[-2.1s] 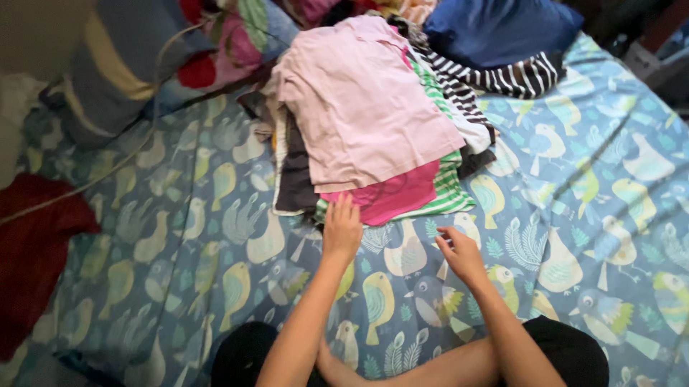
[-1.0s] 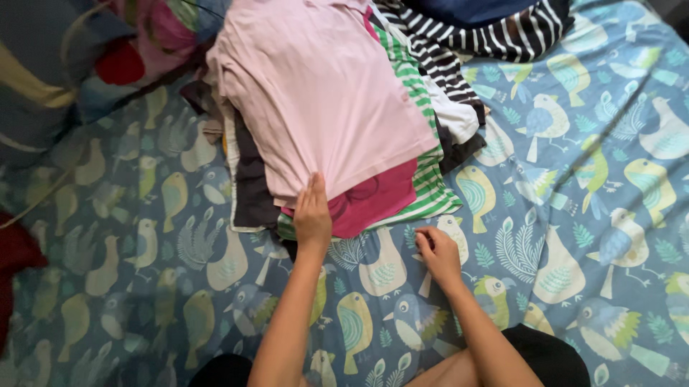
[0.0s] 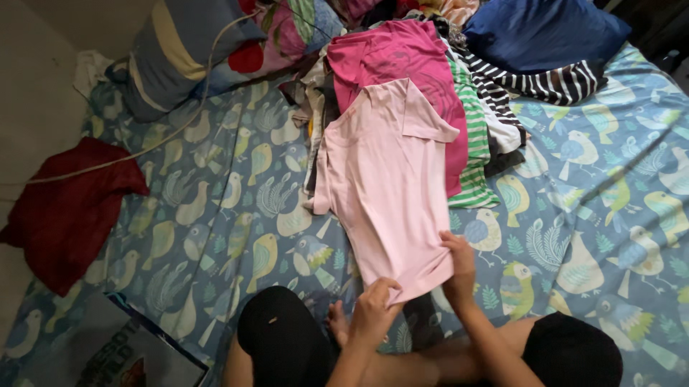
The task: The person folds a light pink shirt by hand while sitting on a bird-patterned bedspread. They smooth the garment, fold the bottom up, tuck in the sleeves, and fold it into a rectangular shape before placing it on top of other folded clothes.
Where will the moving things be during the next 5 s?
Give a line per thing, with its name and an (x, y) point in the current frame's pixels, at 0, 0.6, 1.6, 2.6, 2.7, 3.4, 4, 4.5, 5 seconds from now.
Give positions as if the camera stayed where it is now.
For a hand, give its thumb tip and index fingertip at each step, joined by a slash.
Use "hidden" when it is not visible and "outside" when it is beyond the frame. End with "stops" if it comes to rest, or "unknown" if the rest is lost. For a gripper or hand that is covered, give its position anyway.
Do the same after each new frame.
light pink T-shirt: (388, 183) (396, 270) (388, 214) (386, 216) (383, 215) (379, 265) (379, 154) (416, 184) (418, 199)
left hand: (401, 304)/(395, 288) (370, 264)/(373, 261) (324, 235)/(308, 224) (311, 241)/(317, 243) (314, 241)/(319, 241) (230, 252)/(232, 251) (207, 141)/(214, 139) (299, 230)/(303, 230) (318, 275)/(302, 257)
right hand: (445, 256)/(445, 245) (437, 326)/(428, 326) (486, 246)/(499, 255) (489, 258)/(499, 261) (485, 248)/(488, 254) (586, 246)/(571, 241) (648, 123)/(625, 112) (557, 225)/(548, 228) (537, 262)/(540, 256)

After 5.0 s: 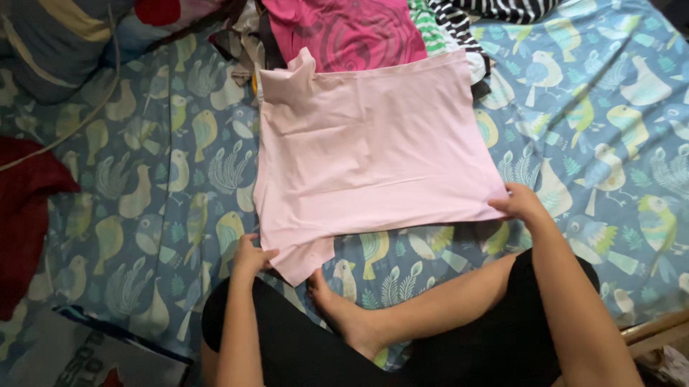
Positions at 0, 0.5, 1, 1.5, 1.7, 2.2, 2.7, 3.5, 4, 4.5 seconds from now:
light pink T-shirt: (371, 156) (377, 172) (379, 174) (376, 176) (371, 180) (377, 172) (372, 179) (384, 166) (382, 166) (378, 176)
left hand: (277, 253)/(256, 237) (274, 230)/(260, 234) (267, 217)/(265, 228) (272, 226)/(256, 217) (341, 275)/(324, 240) (328, 241)/(325, 227) (299, 268)/(302, 266) (263, 219)/(263, 220) (274, 230)/(268, 240) (270, 243)/(253, 246)
right hand: (488, 202)/(490, 195) (490, 216)/(502, 220) (491, 216)/(501, 219) (495, 218)/(512, 218) (468, 208)/(476, 186) (435, 227)/(428, 210) (505, 216)/(493, 215) (493, 173)/(502, 159) (492, 177)/(502, 161) (496, 193)/(511, 170)

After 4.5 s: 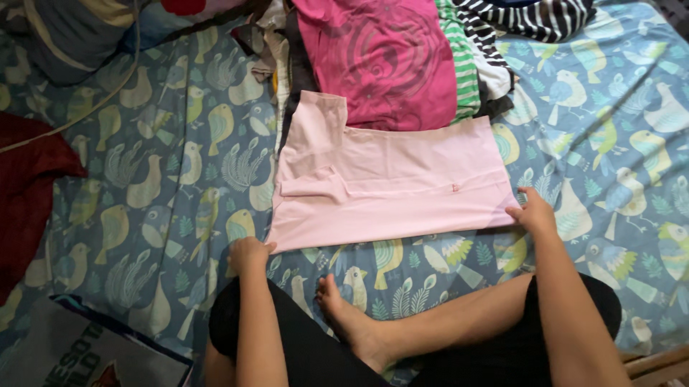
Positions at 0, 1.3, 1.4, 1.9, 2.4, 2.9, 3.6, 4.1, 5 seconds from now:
left hand: (275, 245)/(258, 247) (347, 235)/(339, 208) (347, 236)/(339, 208) (351, 233)/(342, 207) (353, 234)/(342, 206) (355, 235)/(343, 207) (389, 233)/(387, 211) (356, 220)/(346, 193) (283, 239)/(260, 216)
right hand: (505, 210)/(521, 187) (468, 190)/(490, 173) (455, 194)/(476, 180) (411, 198)/(436, 178) (471, 201)/(502, 193) (427, 202)/(452, 183) (420, 208)/(434, 184) (475, 193)/(502, 179) (463, 190)/(486, 173)

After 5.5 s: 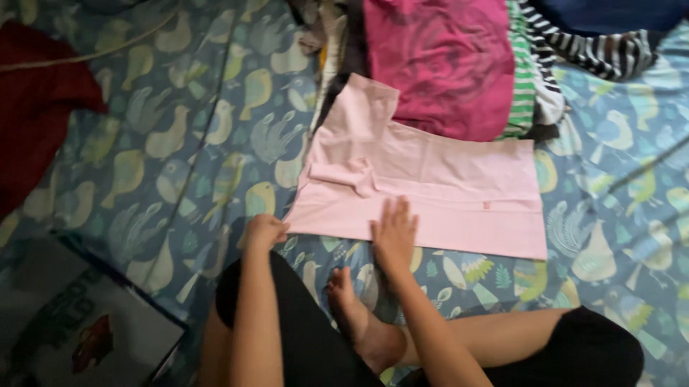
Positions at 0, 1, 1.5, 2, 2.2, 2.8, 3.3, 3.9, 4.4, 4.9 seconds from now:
light pink T-shirt: (415, 186) (390, 199) (392, 199) (394, 207) (394, 206) (402, 204) (392, 205) (403, 198) (415, 197) (417, 198)
left hand: (289, 227)/(284, 229) (281, 239)/(270, 237) (281, 241)/(272, 239) (288, 242)/(276, 240) (286, 243)/(275, 240) (287, 242)/(275, 241) (280, 244)/(278, 241) (279, 237)/(276, 231) (285, 235)/(282, 229) (345, 254)/(339, 218)
right hand: (372, 222)/(389, 198) (311, 256)/(316, 225) (355, 248)/(359, 220) (331, 256)/(329, 236) (361, 208)/(359, 201) (310, 191)/(309, 182) (369, 200)/(373, 199) (383, 238)/(393, 220) (386, 240)/(397, 219) (388, 224)/(395, 213)

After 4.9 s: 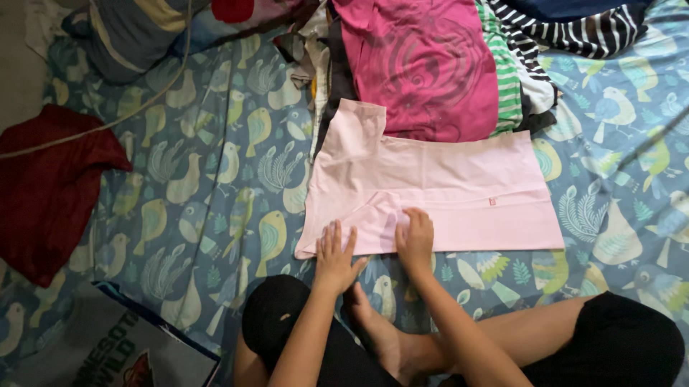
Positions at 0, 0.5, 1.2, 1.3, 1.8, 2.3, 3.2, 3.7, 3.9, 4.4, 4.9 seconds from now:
light pink T-shirt: (425, 193) (431, 194) (434, 189) (434, 190) (430, 189) (422, 187) (408, 189) (407, 186) (404, 184) stops
left hand: (365, 261)/(352, 226) (372, 265)/(358, 226) (373, 265)/(357, 232) (376, 262)/(360, 228) (351, 246)/(314, 229) (372, 256)/(354, 223) (373, 266)/(365, 225) (374, 264)/(365, 224) (374, 262)/(365, 223) (378, 266)/(375, 227) (379, 266)/(374, 230)
right hand: (400, 224)/(404, 211) (381, 190)/(385, 177) (354, 231)/(352, 206) (361, 220)/(362, 195) (368, 228)/(372, 201) (377, 221)/(375, 195) (421, 213)/(442, 193) (408, 205)/(419, 181) (459, 192)/(476, 174) (460, 202)/(485, 190) (427, 210)/(443, 188)

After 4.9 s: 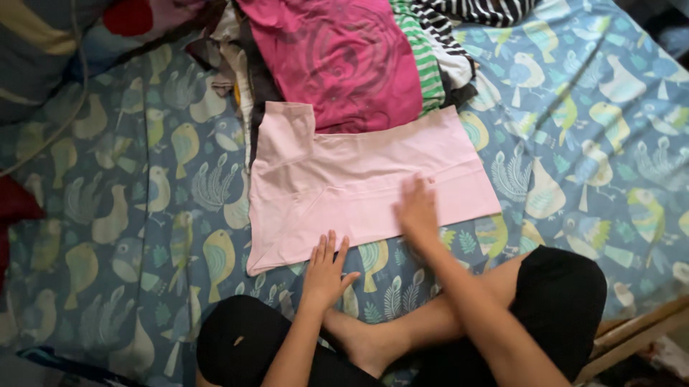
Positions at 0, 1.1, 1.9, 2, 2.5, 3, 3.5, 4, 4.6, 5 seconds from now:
light pink T-shirt: (364, 185) (367, 192) (372, 189) (373, 189) (371, 190) (365, 193) (371, 191) (372, 193) stops
left hand: (358, 273)/(346, 238) (302, 254)/(268, 243) (326, 255)/(298, 232) (326, 255)/(298, 232) (324, 255)/(295, 231) (327, 255)/(306, 230) (335, 266)/(310, 228) (312, 249)/(311, 228) (312, 257)/(311, 230) (316, 266)/(318, 231)
right hand: (395, 205)/(406, 181) (335, 252)/(331, 225) (318, 243)/(310, 217) (319, 238)/(310, 213) (404, 204)/(408, 179) (363, 233)/(362, 206) (434, 191)/(446, 171) (477, 200)/(499, 189) (490, 202)/(507, 197) (390, 227)/(393, 200)

